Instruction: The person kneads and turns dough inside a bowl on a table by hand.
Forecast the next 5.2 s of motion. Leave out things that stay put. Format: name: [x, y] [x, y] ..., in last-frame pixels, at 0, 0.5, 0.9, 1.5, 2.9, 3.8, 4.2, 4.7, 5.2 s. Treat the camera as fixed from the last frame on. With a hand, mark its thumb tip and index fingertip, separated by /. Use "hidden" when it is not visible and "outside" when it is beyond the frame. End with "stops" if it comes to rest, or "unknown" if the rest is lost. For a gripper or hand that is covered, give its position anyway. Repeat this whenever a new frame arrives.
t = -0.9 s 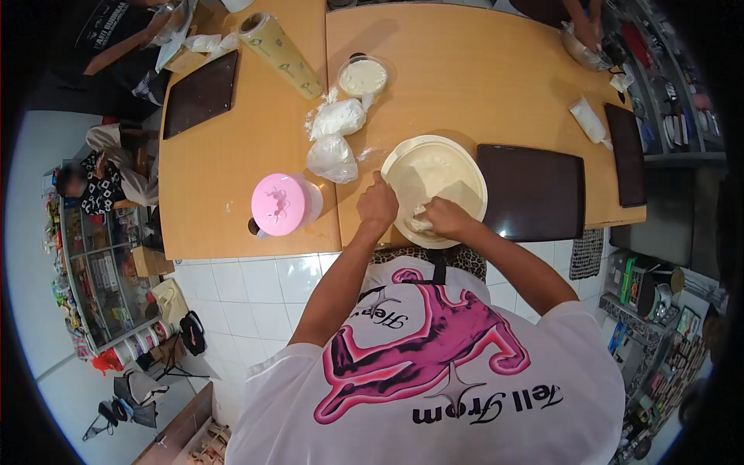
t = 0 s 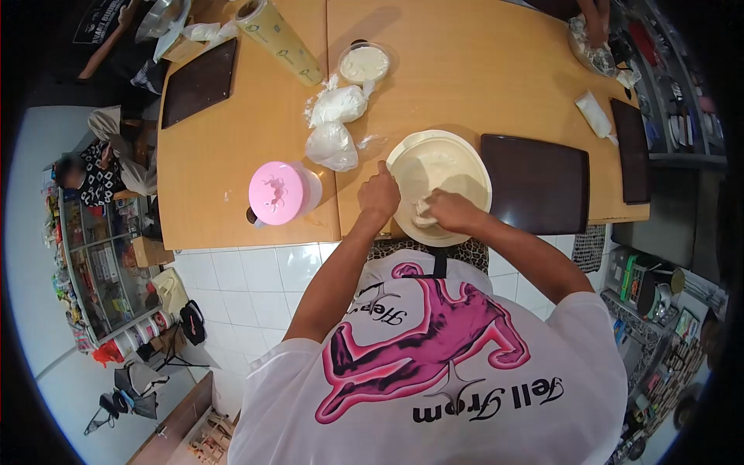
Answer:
pale dough lump: [424, 214] [422, 216] [442, 214] [429, 160] [411, 190] [428, 192] [451, 203] [440, 187] [446, 178]
left hand: [393, 180]/[383, 171] [392, 180]/[381, 170] [392, 181]/[381, 169] [394, 180]/[383, 170] [390, 168]/[380, 166] [401, 166]/[389, 166] stops
right hand: [435, 220]/[424, 215] [430, 226]/[426, 222] [455, 224]/[450, 222] [424, 175]/[423, 162] [413, 212]/[409, 207] [431, 211]/[422, 208] [465, 223]/[456, 225] [438, 191]/[439, 168] [453, 188]/[456, 173]

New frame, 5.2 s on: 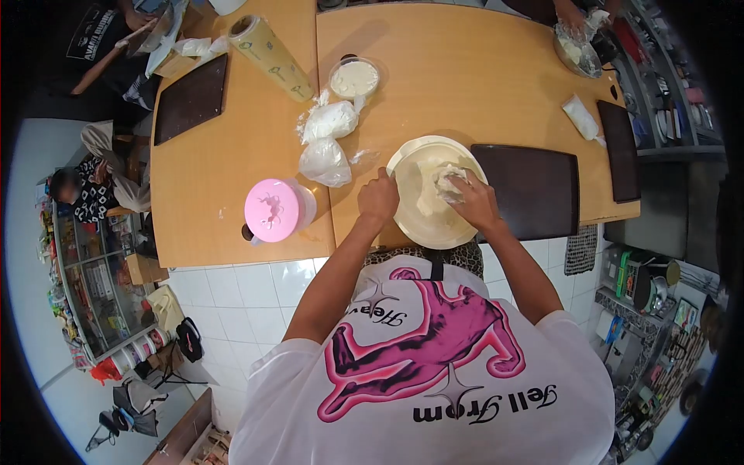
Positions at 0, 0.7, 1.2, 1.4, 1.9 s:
right hand: [446, 200]/[448, 185] [430, 169]/[434, 159] [447, 217]/[439, 190] [439, 209]/[436, 177] [452, 218]/[445, 196]

